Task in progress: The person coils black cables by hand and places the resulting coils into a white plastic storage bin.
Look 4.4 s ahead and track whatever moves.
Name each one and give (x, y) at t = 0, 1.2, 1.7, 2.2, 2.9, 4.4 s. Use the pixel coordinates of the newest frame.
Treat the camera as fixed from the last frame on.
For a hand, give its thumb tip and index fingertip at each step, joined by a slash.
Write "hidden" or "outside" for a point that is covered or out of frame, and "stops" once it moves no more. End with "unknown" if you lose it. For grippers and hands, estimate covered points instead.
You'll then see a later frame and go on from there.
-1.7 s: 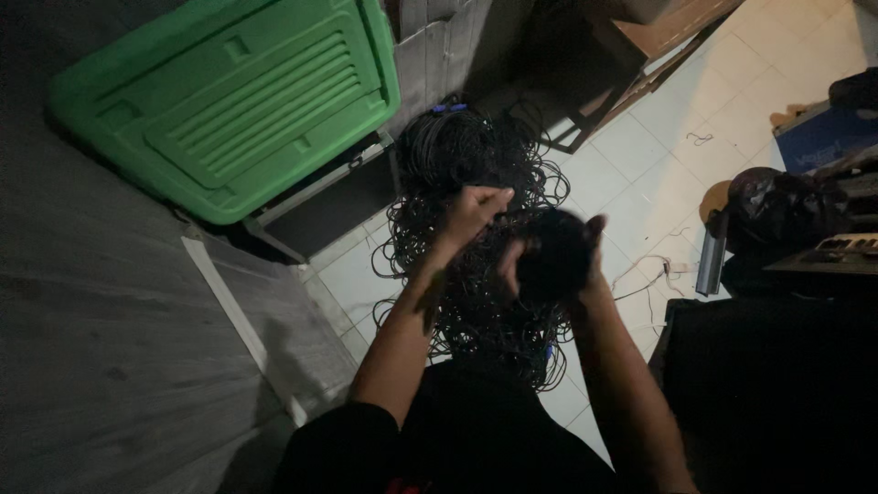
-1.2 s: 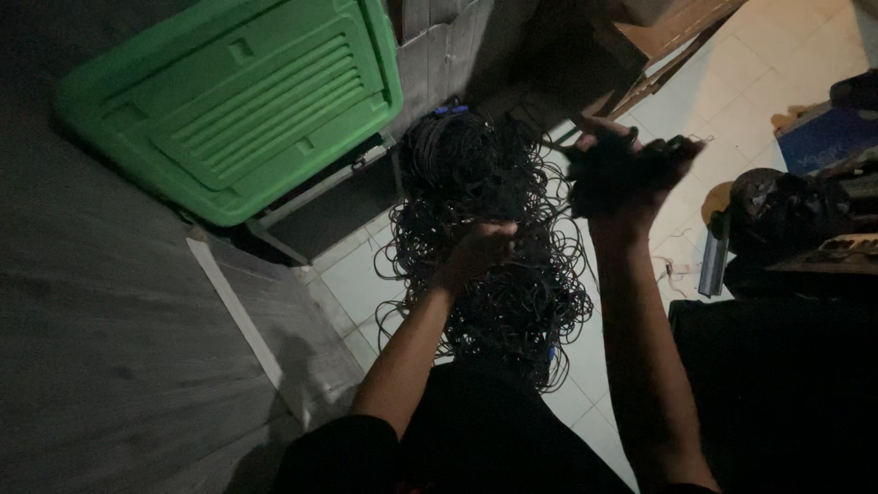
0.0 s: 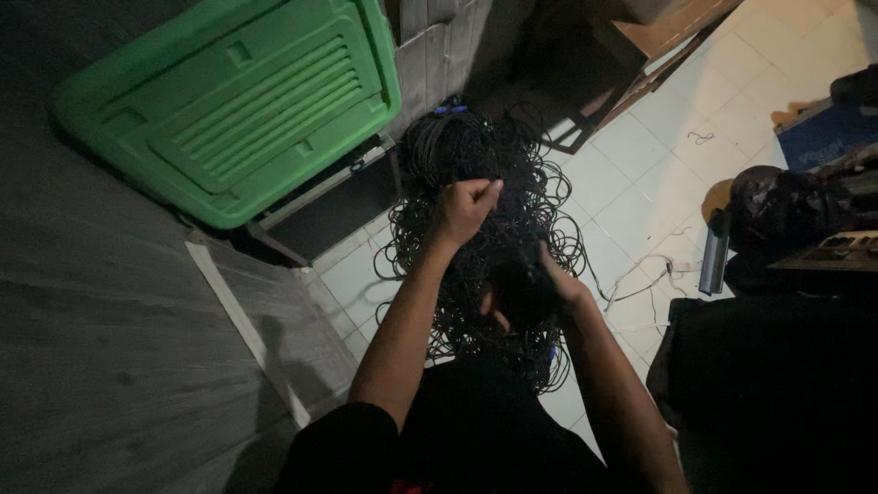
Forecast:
black cable coil: (525, 285) (573, 229) (521, 289) (585, 192) (562, 202) (604, 170)
left hand: (499, 183)/(489, 207) (526, 214)/(519, 223) (500, 188)/(496, 210) (496, 210)/(496, 226) (486, 243)/(488, 238) (502, 231)/(479, 231)
right hand: (543, 242)/(513, 255) (525, 218)/(531, 248) (551, 241)/(512, 249) (659, 172)/(554, 145) (506, 195)/(531, 190) (665, 149)/(566, 132)

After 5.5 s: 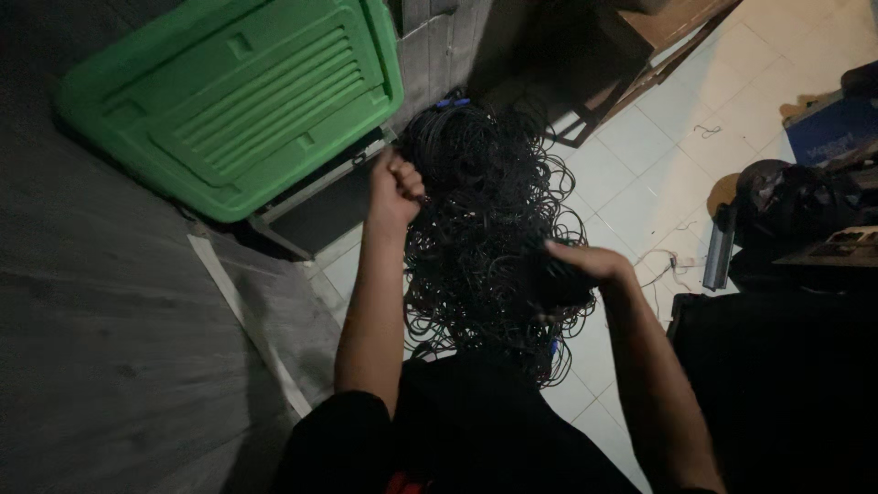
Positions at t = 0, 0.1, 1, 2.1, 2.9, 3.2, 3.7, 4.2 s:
black cable coil: (560, 279) (561, 284) (661, 170) (573, 269) (570, 230) (595, 172) (581, 198) (548, 291)
left hand: (383, 144)/(392, 169) (375, 153)/(391, 164) (402, 218)/(417, 225) (394, 153)/(402, 143) (498, 204)/(503, 206) (531, 237)/(528, 243) (508, 208)/(502, 239) (526, 189)/(493, 214)
right hand: (547, 245)/(533, 251) (581, 249)/(533, 281) (744, 163)/(670, 105) (523, 266)/(542, 274) (638, 209)/(555, 195) (598, 150)/(555, 134) (537, 202)/(536, 199) (519, 267)/(523, 280)

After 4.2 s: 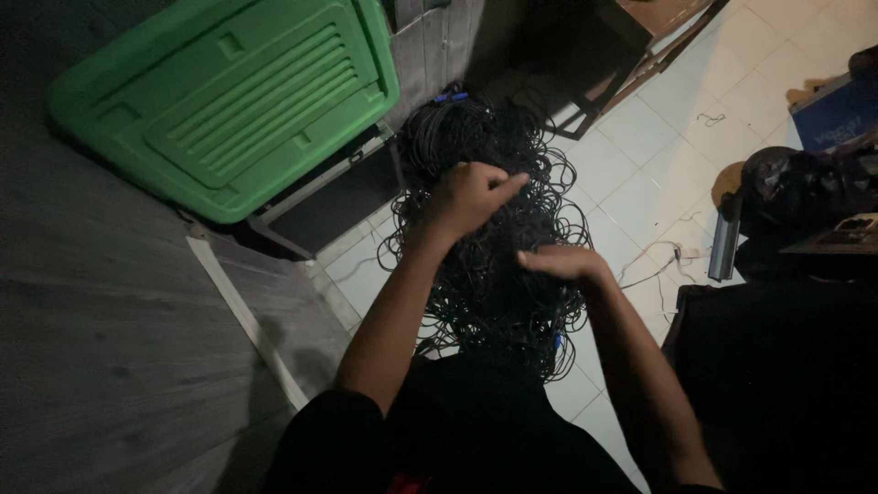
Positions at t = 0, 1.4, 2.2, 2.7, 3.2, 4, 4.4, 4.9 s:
black cable coil: (549, 281) (609, 193) (546, 297) (635, 205) (551, 291) (602, 193) (650, 169) (583, 240)
left hand: (520, 179)/(489, 205) (527, 223)/(502, 248) (545, 225)/(534, 246) (549, 266)/(565, 265) (559, 227)/(538, 242) (550, 198)/(546, 217) (547, 225)/(534, 238) (548, 178)/(528, 202)
right hand: (519, 258)/(525, 272) (557, 185)/(554, 190) (606, 250)/(548, 247) (608, 183)/(592, 182) (547, 263)/(528, 282) (686, 176)/(600, 155) (685, 140)/(630, 127) (561, 219)/(556, 237)

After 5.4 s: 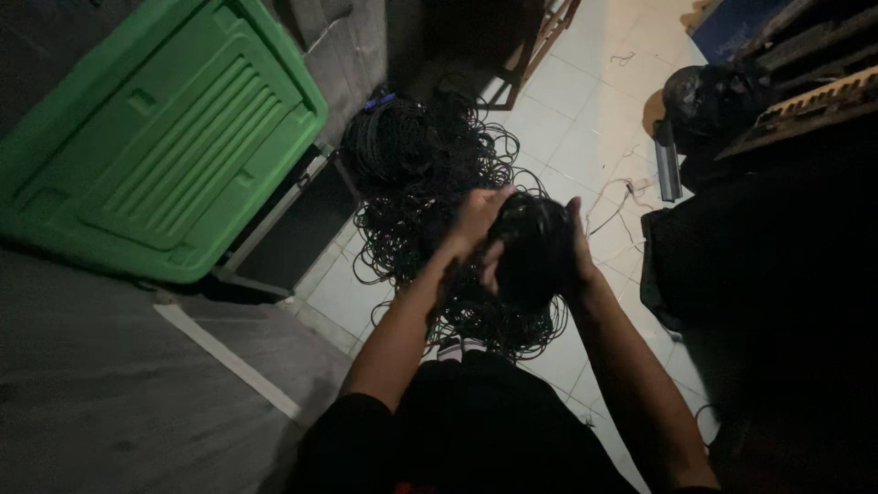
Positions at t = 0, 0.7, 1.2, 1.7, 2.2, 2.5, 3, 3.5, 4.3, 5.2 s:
black cable coil: (532, 250) (632, 251) (704, 309) (734, 332) (761, 332) (773, 307) (798, 250) (842, 179) outside outside
left hand: (507, 192)/(505, 218) (585, 225)/(620, 257) (652, 275)/(701, 309) (685, 305)/(735, 320) (712, 296)/(755, 311) (730, 283)/(771, 304) (750, 232)/(786, 244) (802, 164)/(836, 168) (852, 102)/(871, 105) outside
right hand: (580, 198)/(504, 219) (595, 248)/(614, 210) (656, 305)/(687, 265) (707, 324)/(699, 311) (723, 327)/(744, 315) (740, 303)/(744, 289) (761, 252)/(761, 255) (788, 204)/(798, 204) (871, 146)/(873, 127) outside

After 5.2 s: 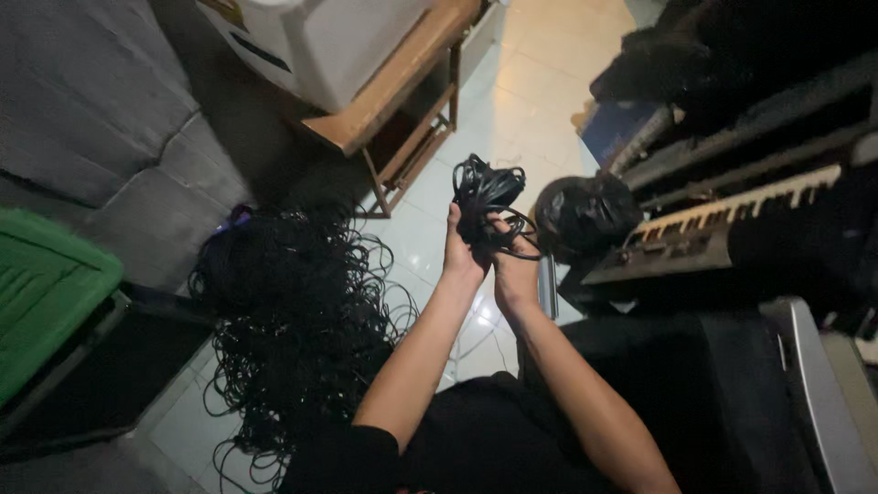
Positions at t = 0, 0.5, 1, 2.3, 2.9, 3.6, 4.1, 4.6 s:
black cable coil: (490, 206) (494, 124) (494, 32) outside outside outside outside outside
left hand: (450, 202)/(484, 197) (457, 123)/(475, 117) (498, 50)/(471, 40) outside outside outside outside outside
right hand: (486, 246)/(489, 217) (521, 145)/(510, 140) outside/(517, 20) outside outside outside outside outside

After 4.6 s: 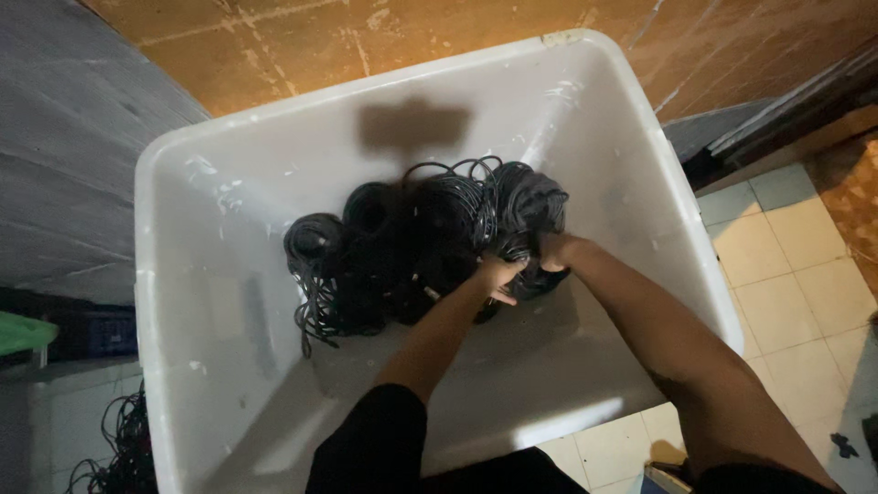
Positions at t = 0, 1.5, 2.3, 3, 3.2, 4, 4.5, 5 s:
left hand: (526, 262)/(490, 255) (119, 378)/(99, 363) outside outside outside unknown
right hand: (546, 260)/(544, 234) (133, 367)/(120, 353) outside outside outside outside outside outside

